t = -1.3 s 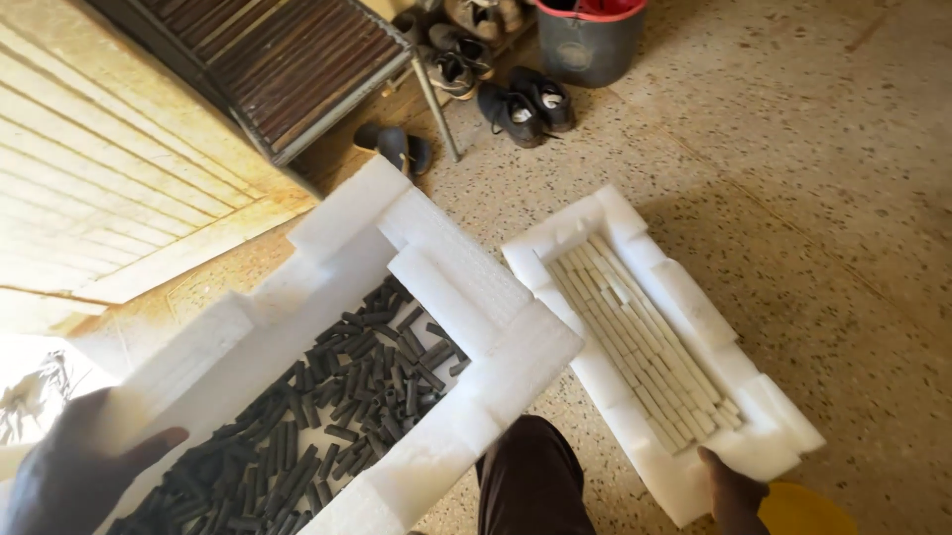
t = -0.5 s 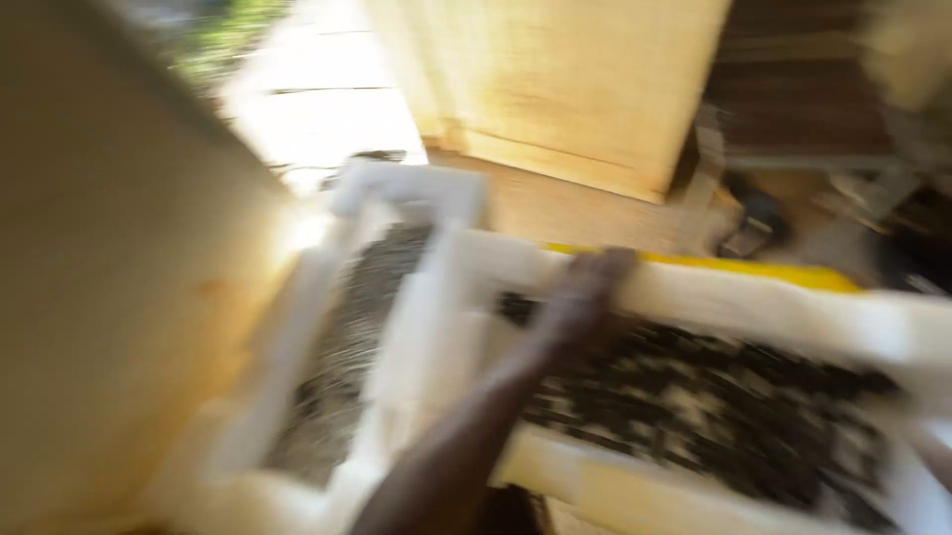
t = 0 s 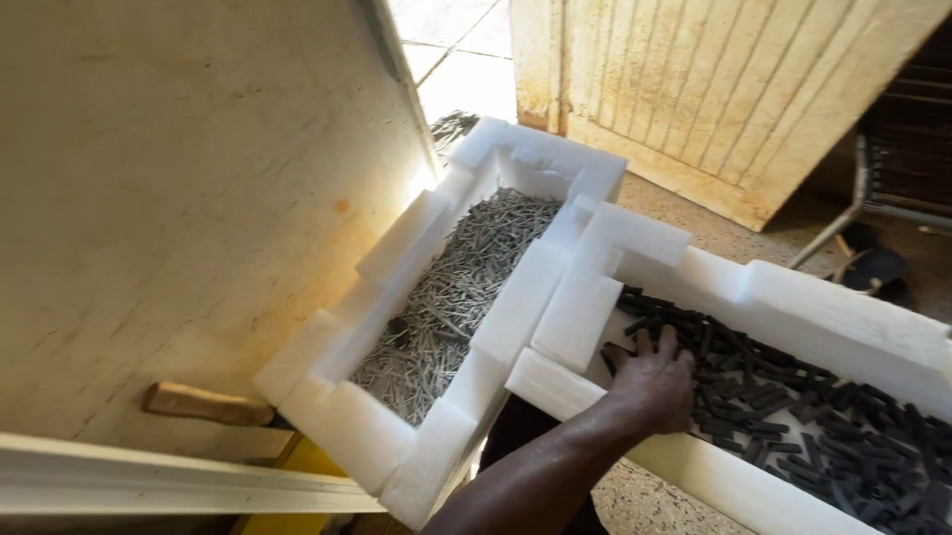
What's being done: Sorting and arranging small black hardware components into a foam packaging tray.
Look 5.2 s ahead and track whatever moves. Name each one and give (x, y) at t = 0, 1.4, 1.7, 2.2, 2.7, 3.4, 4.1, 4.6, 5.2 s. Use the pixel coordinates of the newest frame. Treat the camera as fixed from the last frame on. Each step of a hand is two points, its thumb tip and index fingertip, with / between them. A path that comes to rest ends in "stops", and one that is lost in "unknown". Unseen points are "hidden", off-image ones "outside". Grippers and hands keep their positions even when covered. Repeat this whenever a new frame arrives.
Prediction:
white foam tray of black tubes: (788, 409) (620, 410) (621, 401) (631, 418) (631, 418) (636, 431) (637, 413) (630, 412) (613, 399)
left hand: (686, 419)/(681, 368) (487, 367)/(482, 359) (489, 404)/(478, 407) (427, 460)/(436, 457) (435, 454)/(441, 466) (502, 388)/(473, 355) (511, 423)/(495, 394) (502, 475)/(492, 423) (516, 476)/(493, 422)
right hand: (866, 394)/(906, 364) (666, 393)/(684, 374) (650, 402)/(661, 387) (529, 459)/(530, 420) (452, 437)/(451, 406) (571, 437)/(573, 429) (620, 426)/(624, 421) (728, 416)/(732, 411) (725, 401)/(756, 387)

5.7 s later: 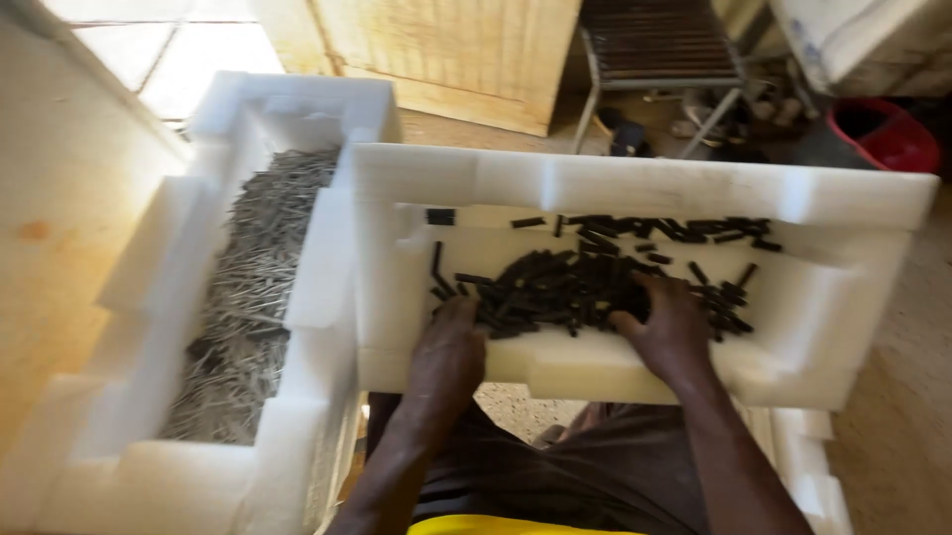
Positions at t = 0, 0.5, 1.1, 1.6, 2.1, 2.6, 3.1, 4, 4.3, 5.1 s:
bunch of short black tubes: (543, 290) (557, 289) (549, 288) (553, 299) (539, 298) (546, 302) (537, 294) (530, 293) (525, 296) (500, 270)
left hand: (476, 335)/(474, 299) (484, 322)/(488, 266) (520, 318)/(501, 287) (511, 296)/(499, 264) (519, 322)/(511, 290) (494, 312)/(474, 260) (523, 301)/(484, 277) (506, 281)/(492, 281) (476, 272)/(478, 247) (445, 283)/(379, 228)
right hand: (608, 313)/(638, 277) (609, 316)/(643, 276) (572, 300)/(586, 258) (594, 293)/(624, 270) (564, 317)/(571, 279) (593, 301)/(626, 278) (540, 329)/(587, 275) (552, 308)/(564, 261) (563, 306)/(557, 266) (543, 308)/(545, 275)

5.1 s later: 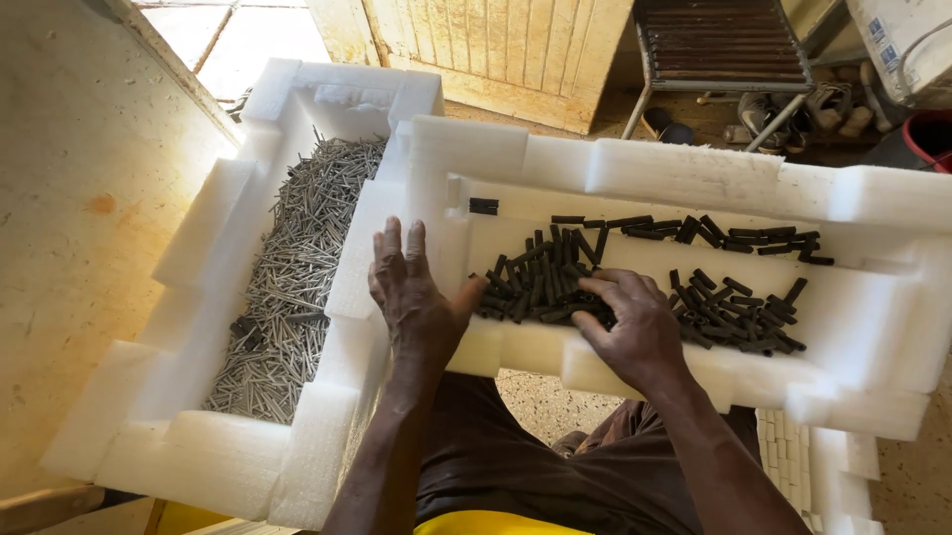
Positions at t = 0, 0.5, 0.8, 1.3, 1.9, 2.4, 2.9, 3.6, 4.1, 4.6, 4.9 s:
white foam tray of black tubes: (677, 275) (684, 277) (702, 281) (704, 284) (698, 283) (692, 285) (701, 286) (695, 284) (701, 287) (694, 286) (694, 283)
short black tube: (567, 218) (567, 218) (567, 218) (545, 222) (524, 218) stops
short black tube: hidden hidden hidden hidden hidden hidden hidden hidden (633, 224) (513, 207) (530, 211)
left hand: (479, 284)/(419, 224) (477, 304)/(448, 244) (485, 304)/(458, 248) (486, 306)/(455, 255) stops
right hand: (576, 317)/(582, 283) (608, 299)/(613, 291) (611, 240)/(605, 231) (557, 224)/(559, 208) (536, 235)/(525, 220) (604, 231)/(595, 217) (518, 241)/(508, 210) (646, 237)/(651, 220) (638, 234)/(642, 226) (525, 218)/(528, 204) (556, 224)/(551, 206)

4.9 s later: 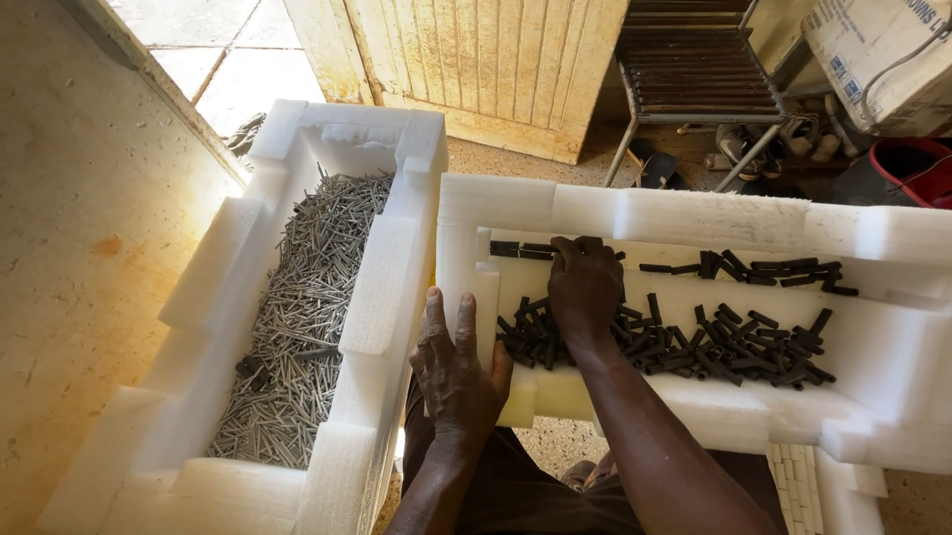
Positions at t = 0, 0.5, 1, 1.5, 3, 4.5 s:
short black tube: hidden hidden (610, 259) (554, 252) (505, 238) (505, 238)
left hand: (500, 345)/(467, 297) (495, 342)/(468, 293) (541, 324)/(561, 294) (551, 323)/(544, 315) (558, 337)/(546, 306) (549, 330)/(546, 311)
right hand: (561, 257)/(555, 240) (603, 261)/(594, 251) (603, 265)/(610, 251) (553, 259)/(547, 245) (559, 264)/(544, 254) (535, 250)/(539, 236)

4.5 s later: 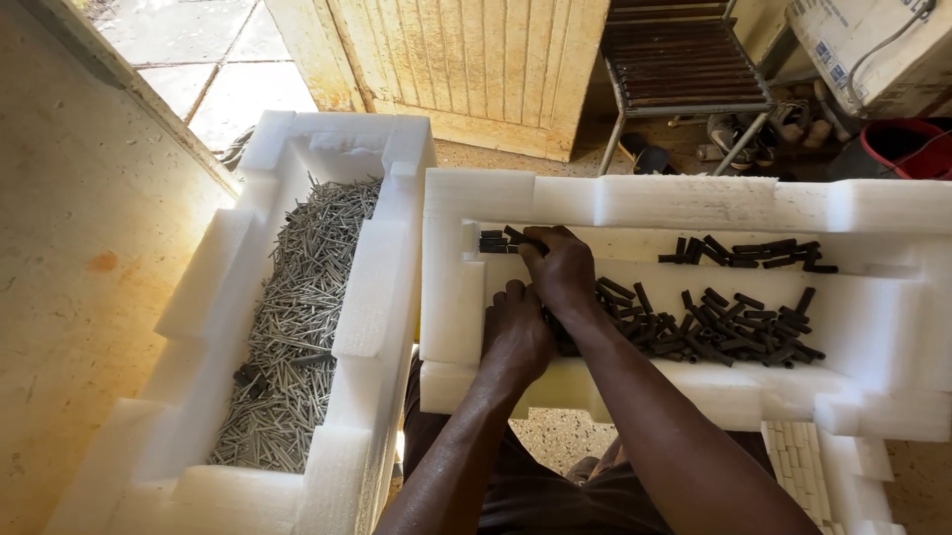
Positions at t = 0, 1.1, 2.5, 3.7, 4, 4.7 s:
short black tube: (518, 235) (504, 231) (496, 226) stops
short black tube: hidden hidden hidden (578, 280) (562, 263) (526, 237)
left hand: (539, 323)/(536, 305) (555, 332)/(536, 307) (561, 332)/(539, 302) (528, 317)/(534, 302) (528, 313)/(532, 298) (531, 321)/(533, 303)
right hand: (522, 245)/(526, 231) (512, 237)/(519, 230) (510, 226)/(513, 231) (579, 285)/(581, 269) (571, 268)/(571, 257) (537, 244)/(536, 231)

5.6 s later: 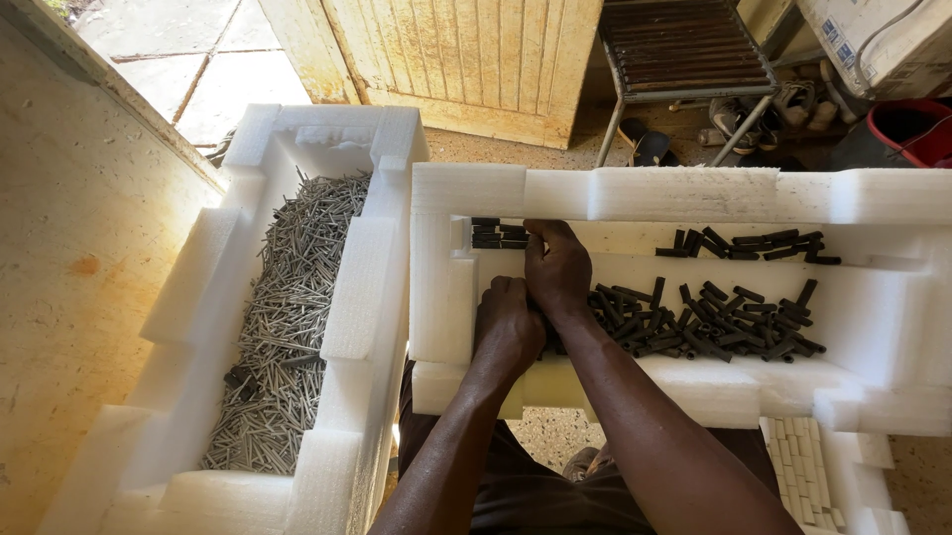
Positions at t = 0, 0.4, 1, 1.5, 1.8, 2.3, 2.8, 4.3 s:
short black tube: hidden (546, 278) (559, 233) (531, 222) stops
left hand: (526, 316)/(526, 296) (529, 296)/(530, 282) (538, 300)/(524, 272) (541, 301)/(527, 273) (540, 300)/(527, 272) (541, 301)/(529, 273) (539, 306)/(527, 276) (540, 299)/(524, 270)
right hand: (535, 237)/(524, 222) (552, 280)/(547, 264) (583, 233)/(585, 232) (553, 222)/(553, 228) (543, 222)/(554, 227) (525, 221)/(552, 228) (511, 229)/(556, 231) (558, 255)/(549, 243)

